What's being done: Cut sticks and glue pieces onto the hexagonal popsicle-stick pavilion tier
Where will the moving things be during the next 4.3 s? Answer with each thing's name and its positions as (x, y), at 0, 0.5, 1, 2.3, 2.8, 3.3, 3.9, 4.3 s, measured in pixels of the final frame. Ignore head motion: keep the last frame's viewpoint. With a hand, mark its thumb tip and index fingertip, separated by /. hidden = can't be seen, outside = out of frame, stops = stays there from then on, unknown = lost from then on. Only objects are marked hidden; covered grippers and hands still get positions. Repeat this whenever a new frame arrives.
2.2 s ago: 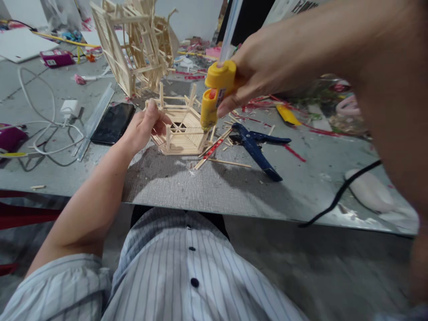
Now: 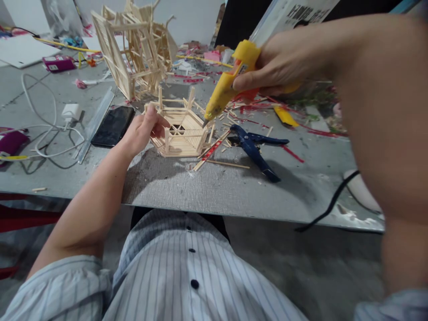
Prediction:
yellow hot glue gun: (233, 78) (290, 74) (306, 120) (302, 132) (301, 134) (299, 137) (304, 137) (304, 137)
left hand: (152, 99)/(170, 127) (147, 97)/(167, 122) (205, 171)/(196, 169) (187, 157)/(192, 155) (188, 158)/(189, 158) (186, 156)/(188, 156) (185, 156)/(186, 157) (168, 143)/(170, 144)
right hand: (223, 90)/(242, 97) (295, 62)/(278, 79) (297, 125)/(295, 125) (285, 139)/(294, 135) (287, 139)/(302, 140) (296, 131)/(306, 132) (207, 121)/(201, 115) (214, 128)/(211, 125)

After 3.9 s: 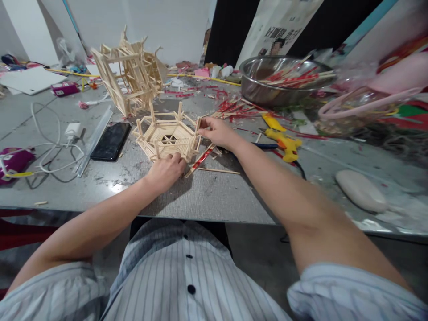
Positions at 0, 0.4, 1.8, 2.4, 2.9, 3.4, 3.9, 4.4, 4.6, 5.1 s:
hexagonal wooden stick tier: (169, 140) (174, 138) (180, 138) stops
thin wooden stick: (220, 170) (220, 170) (223, 171) (215, 155) (190, 145) (187, 144) (186, 144) (187, 144) (187, 144) (192, 143)
left hand: (178, 166)/(179, 166) (161, 155)/(164, 155) (151, 153)/(155, 157) (148, 146)/(157, 147) (158, 144)/(164, 138) (171, 151)/(171, 139) (176, 155)/(172, 142) (180, 153)/(173, 143) (180, 150)/(172, 144) (178, 146)/(172, 144)
right hand: (197, 133)/(192, 127) (203, 139)/(201, 136) (227, 170)/(226, 171) (216, 159)/(219, 161) (199, 143)/(195, 147) (196, 142)/(192, 143) (193, 143)/(193, 143) (193, 143)/(192, 143) (194, 142)/(192, 142) (199, 143)/(200, 133)

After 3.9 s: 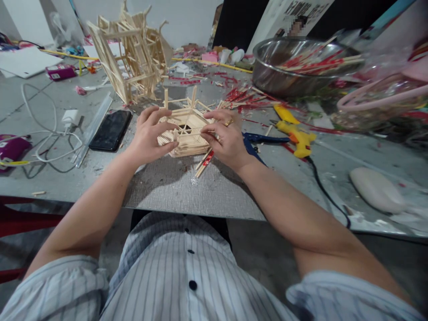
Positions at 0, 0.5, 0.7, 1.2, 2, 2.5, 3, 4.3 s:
thin wooden stick: (191, 135) (192, 134) (192, 134) (197, 133) (197, 137) (196, 137) (189, 135) (199, 130)
left hand: (179, 146)/(176, 132) (184, 145)/(176, 134) (184, 141)/(176, 135) (182, 136)/(176, 135) (183, 136)/(176, 136) (183, 136)/(176, 135) (184, 137)/(178, 135) (184, 143)/(176, 134)
right hand: (199, 133)/(198, 134) (198, 133)/(197, 134) (199, 133)/(197, 133) (206, 134)/(207, 123) (209, 138)/(210, 138) (204, 142)/(208, 142) (192, 138)/(186, 138) (212, 129)/(221, 127)

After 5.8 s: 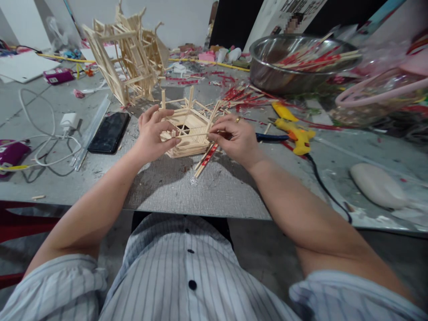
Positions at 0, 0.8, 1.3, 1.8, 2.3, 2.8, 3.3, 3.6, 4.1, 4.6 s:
left hand: (183, 142)/(174, 136) (182, 141)/(176, 135) (183, 141)/(175, 135) (183, 140)/(174, 135) (182, 139)/(174, 135) (178, 138)/(174, 135) (180, 141)/(176, 130) (179, 144)/(178, 112) (178, 137)/(180, 110) (195, 143)/(191, 151)
right hand: (207, 135)/(207, 136) (204, 138)/(209, 137) (204, 137)/(210, 137) (203, 136)/(210, 136) (202, 136)/(211, 128) (205, 137)/(212, 127) (205, 136)/(215, 121) (205, 135)/(216, 121) (204, 138)/(215, 124) (202, 146)/(210, 132)

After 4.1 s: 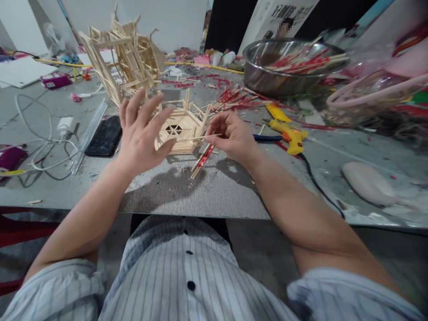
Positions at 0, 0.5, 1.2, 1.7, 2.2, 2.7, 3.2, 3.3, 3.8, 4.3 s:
thin wooden stick: (191, 138) (197, 141) (197, 132) (200, 131) (207, 140) (221, 126) (232, 106) (230, 110) stops
blue cutter: (260, 139) (260, 139) (244, 143) (298, 85) (273, 101) (269, 104) (332, 80) (293, 94) (236, 127) (236, 127)
left hand: (173, 139)/(175, 114) (191, 145)/(187, 153) (192, 135)/(189, 148) (192, 137)/(191, 149) (205, 144)/(199, 155) (218, 133)/(207, 149) (227, 114)/(219, 130) (227, 116)/(217, 133) (222, 118)/(218, 130) (219, 122)/(219, 131)
right hand: (199, 140)/(210, 126) (197, 148)/(205, 134) (229, 163)/(254, 156) (289, 114)/(289, 126) (277, 141)/(268, 147) (259, 129)/(234, 126) (273, 126)/(272, 110) (261, 131)/(266, 110) (239, 149)/(232, 121) (239, 150)/(231, 126)

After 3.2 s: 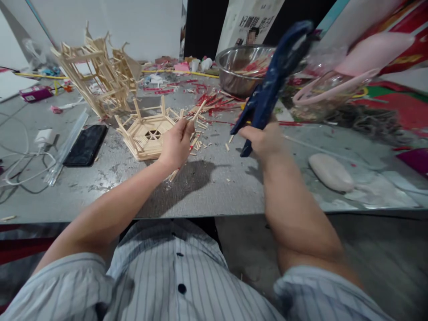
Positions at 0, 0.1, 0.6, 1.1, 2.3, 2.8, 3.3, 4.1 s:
blue cutter: (269, 89) (246, 101) (205, 131) (205, 132) (201, 135) (201, 134) (203, 133) (206, 133)
left hand: (194, 121)/(189, 136) (193, 123)/(188, 138) (190, 125)/(188, 136) (189, 128)/(189, 136) (186, 127)/(186, 141) (187, 126)/(183, 140) (186, 129)/(187, 133) (191, 127)/(190, 137)
right hand: (235, 129)/(233, 115) (228, 134)/(231, 115) (213, 152)/(204, 126) (213, 152)/(203, 131) (210, 153)/(204, 146) (207, 151)/(207, 151) (209, 152)/(204, 142) (213, 152)/(204, 138)

